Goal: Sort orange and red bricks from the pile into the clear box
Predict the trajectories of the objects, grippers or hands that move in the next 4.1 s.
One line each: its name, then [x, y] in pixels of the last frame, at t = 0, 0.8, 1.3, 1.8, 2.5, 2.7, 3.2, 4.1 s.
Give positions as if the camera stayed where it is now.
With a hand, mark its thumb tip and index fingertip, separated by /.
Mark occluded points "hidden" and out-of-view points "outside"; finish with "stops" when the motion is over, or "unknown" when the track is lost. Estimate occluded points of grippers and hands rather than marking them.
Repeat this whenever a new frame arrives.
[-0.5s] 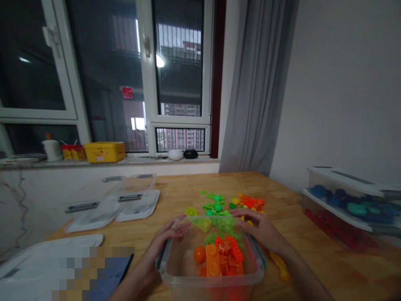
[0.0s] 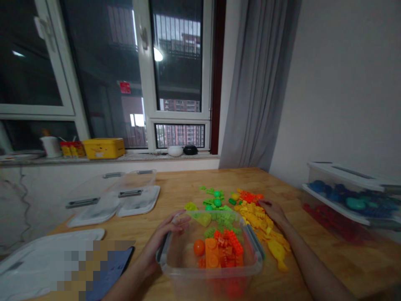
small orange brick: hidden [258, 202] [223, 220] hidden hidden hidden hidden hidden
small orange brick: hidden hidden hidden hidden hidden hidden [262, 204] [238, 204]
right hand: [260, 202]/[259, 202] [258, 199]/[257, 202] [227, 219]/[227, 220] [243, 189]/[241, 190] [260, 204]/[260, 208] [260, 206]/[262, 212] [262, 206]/[263, 213] [239, 202]/[237, 203]

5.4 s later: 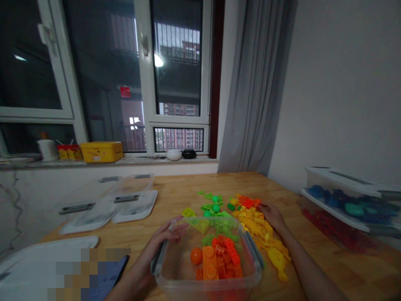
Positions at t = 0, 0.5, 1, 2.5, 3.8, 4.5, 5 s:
round orange toy piece: hidden hidden hidden hidden [242, 198] [183, 266] [183, 266]

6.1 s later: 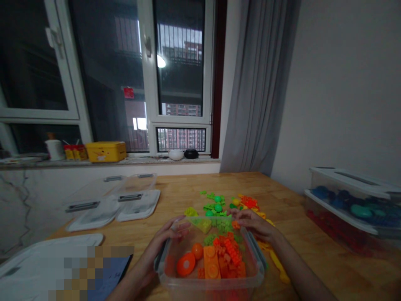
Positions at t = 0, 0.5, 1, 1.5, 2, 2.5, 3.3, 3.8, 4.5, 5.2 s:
small orange brick: hidden hidden hidden hidden hidden hidden [259, 210] [246, 203] hidden hidden
right hand: [238, 224]/[237, 224] [257, 201]/[255, 201] [261, 208]/[255, 209] [262, 208]/[260, 212] [260, 207]/[257, 208] [261, 209]/[256, 209] [259, 209]/[258, 212] [247, 201]/[245, 201] [240, 208]/[237, 208] [256, 206]/[255, 204]

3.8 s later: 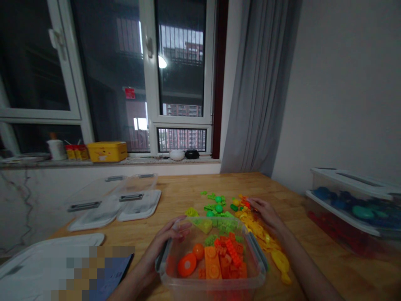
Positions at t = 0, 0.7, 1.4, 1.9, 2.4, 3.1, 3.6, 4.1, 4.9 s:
orange studded brick: hidden hidden [253, 205] [252, 203] [240, 204] [231, 262] stops
right hand: [248, 201]/[246, 202] [241, 208]/[238, 208] [257, 207]/[256, 205] [257, 204]/[256, 204] [245, 209]/[244, 208] [247, 202]/[245, 202] [254, 208]/[250, 206] [253, 207]/[250, 206] [251, 200]/[250, 199]

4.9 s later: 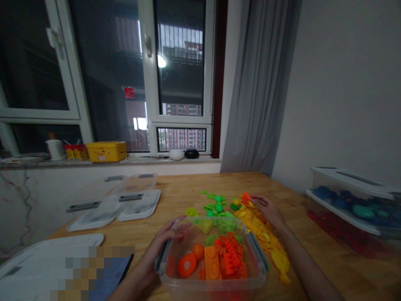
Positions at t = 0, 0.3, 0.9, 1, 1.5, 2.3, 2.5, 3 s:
orange studded brick: [246, 199] [231, 217] [207, 243] stops
long orange brick: hidden [245, 199] [245, 199] [245, 199] [244, 197] [244, 198] [240, 191] [229, 207]
right hand: [251, 199]/[250, 198] [236, 219]/[235, 217] [240, 199]/[237, 200] [243, 191]/[241, 193] [241, 199]/[243, 196] [247, 197]/[246, 197] [244, 189]/[243, 190] [234, 203]/[228, 199]

